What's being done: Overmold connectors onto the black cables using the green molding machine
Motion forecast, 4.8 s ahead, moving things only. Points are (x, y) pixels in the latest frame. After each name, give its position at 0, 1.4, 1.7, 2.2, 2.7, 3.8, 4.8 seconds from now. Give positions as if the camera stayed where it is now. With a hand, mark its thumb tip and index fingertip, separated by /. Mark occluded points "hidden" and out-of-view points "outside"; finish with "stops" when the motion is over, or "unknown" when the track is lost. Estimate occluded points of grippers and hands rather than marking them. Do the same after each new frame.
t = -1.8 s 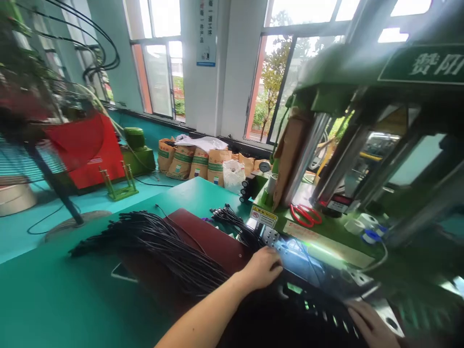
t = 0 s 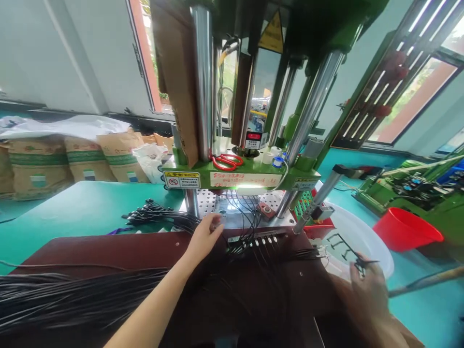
metal connector holder bar: hidden hidden (234, 201) (245, 208) (252, 222) (246, 226) (246, 226)
metal connector holder bar: (255, 237) (255, 237) (255, 237) (255, 237) (255, 237) (253, 238) (245, 200)
small bunch of black cables: (249, 217) (256, 221) (258, 232) (209, 257) (184, 227) hidden hidden
small bunch of black cables: (267, 263) (267, 263) (267, 263) (267, 263) (267, 263) (270, 275) (268, 231)
left hand: (223, 226)/(222, 218) (250, 206)/(259, 209) (263, 219)/(267, 222) (195, 229)/(193, 243) (176, 211)/(171, 227) (127, 219)/(116, 221) (268, 229)/(270, 229)

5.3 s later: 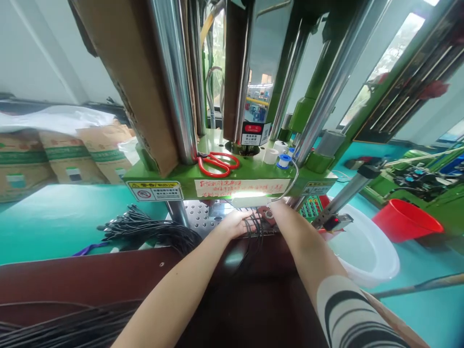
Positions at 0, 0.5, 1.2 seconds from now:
small bunch of black cables: (255, 228) (246, 232) (251, 237)
left hand: (253, 212)/(255, 212) (236, 204)/(234, 206) (222, 209)/(225, 206)

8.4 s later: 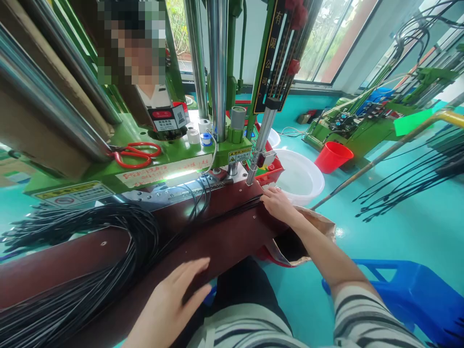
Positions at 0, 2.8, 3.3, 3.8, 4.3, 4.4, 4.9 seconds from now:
small bunch of black cables: (232, 211) (232, 211) (232, 211) (232, 211) (234, 210) (235, 209) (250, 211)
left hand: (202, 287)/(204, 262) outside outside outside/(22, 269) (222, 217)/(223, 216) (220, 215)/(224, 217) (224, 233)/(225, 239)
right hand: (263, 200)/(261, 203) (271, 197)/(264, 196) (272, 193)/(269, 193) (270, 194)/(264, 192) (268, 239)/(256, 238) (263, 239)/(252, 238) (262, 192)/(257, 184)

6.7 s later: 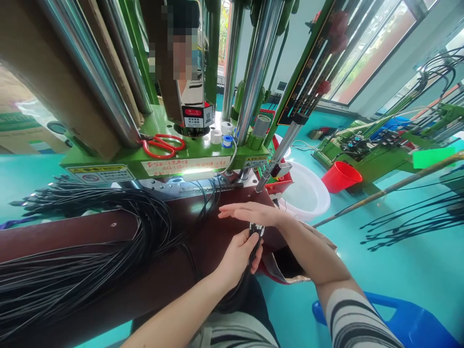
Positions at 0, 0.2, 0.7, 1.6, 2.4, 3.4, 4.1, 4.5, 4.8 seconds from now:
metal connector holder bar: hidden hidden (227, 186) (250, 208) (248, 204) (245, 206) (240, 210) stops
small bunch of black cables: (254, 246) (253, 252) (228, 236) (241, 233) (238, 230) (233, 237) (229, 243) (229, 247) (228, 249)
left hand: (260, 230)/(261, 240) (259, 229)/(259, 240) (232, 215)/(232, 222) (257, 228)/(249, 233) (249, 220)/(243, 227) (243, 218)/(237, 225) (237, 214)/(234, 223) stops
right hand: (232, 212)/(217, 209) (226, 224)/(215, 219) (239, 190)/(232, 184) (259, 217)/(250, 223) (259, 220)/(251, 213) (257, 222)/(250, 212) stops

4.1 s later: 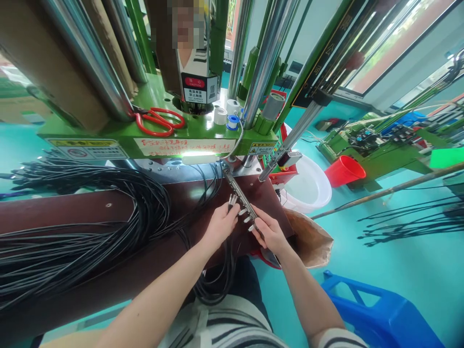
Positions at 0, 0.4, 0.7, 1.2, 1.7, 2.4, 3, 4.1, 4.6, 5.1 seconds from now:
metal connector holder bar: (243, 199) (244, 200) (240, 200) (234, 201) (235, 200) (231, 203) (228, 202) (201, 193) (183, 190) (183, 190)
small bunch of black cables: (230, 232) (230, 237) (229, 238) (228, 239) (229, 243) (230, 242) (227, 244) (226, 219) (226, 212) (226, 212)
left hand: (239, 203)/(236, 212) (239, 204)/(233, 211) (239, 205)/(233, 212) (238, 204)/(232, 212) (223, 196)/(224, 202) (224, 196)/(224, 212) (224, 195)/(214, 216) (216, 207)/(220, 206) (206, 207)/(214, 202) (203, 205)/(210, 203)
right hand: (255, 217)/(248, 205) (258, 216)/(250, 204) (257, 216)/(249, 204) (255, 218)/(248, 205) (258, 217)/(251, 204) (257, 219)/(248, 207) (257, 222)/(247, 209) (238, 192)/(230, 190) unknown

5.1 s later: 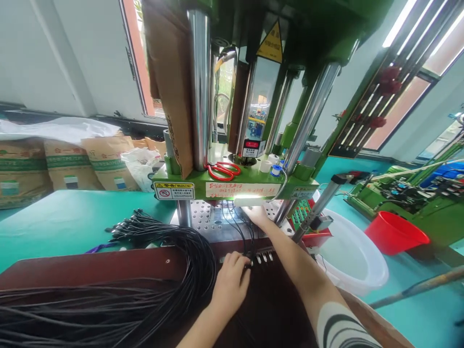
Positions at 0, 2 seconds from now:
small bunch of black cables: (241, 230) (254, 244)
left hand: (244, 269)/(250, 267) (260, 228)/(265, 232)
right hand: (243, 209)/(241, 205) (263, 197)/(259, 201)

